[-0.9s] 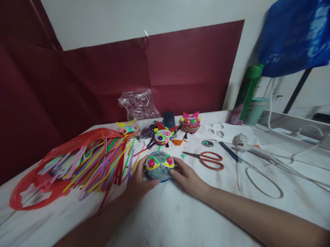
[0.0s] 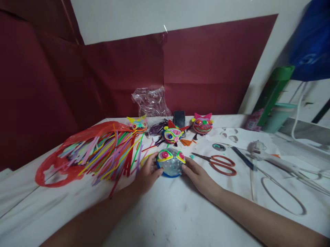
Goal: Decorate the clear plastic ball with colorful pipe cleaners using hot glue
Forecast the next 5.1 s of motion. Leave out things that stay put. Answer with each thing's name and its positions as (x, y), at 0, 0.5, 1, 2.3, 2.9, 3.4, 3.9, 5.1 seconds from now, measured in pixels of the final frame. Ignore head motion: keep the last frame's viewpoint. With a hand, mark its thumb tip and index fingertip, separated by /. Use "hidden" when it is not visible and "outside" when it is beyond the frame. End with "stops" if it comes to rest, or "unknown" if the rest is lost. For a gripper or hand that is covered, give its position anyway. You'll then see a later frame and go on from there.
left hand: (163, 169)/(159, 154) (165, 174)/(160, 155) (165, 176)/(160, 155) (163, 171)/(158, 155) (163, 171)/(158, 155) (164, 172)/(158, 154) (165, 173)/(159, 155) (103, 165)/(96, 170)
right hand: (181, 164)/(176, 157) (180, 165)/(177, 160) (179, 166)/(177, 160) (176, 171)/(179, 154) stops

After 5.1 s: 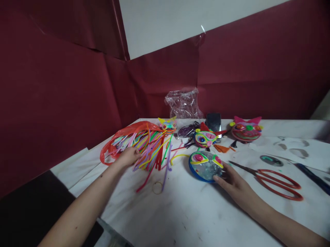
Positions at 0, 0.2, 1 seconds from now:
left hand: (141, 154)/(137, 157) (139, 147)/(138, 150) (164, 158)/(165, 161)

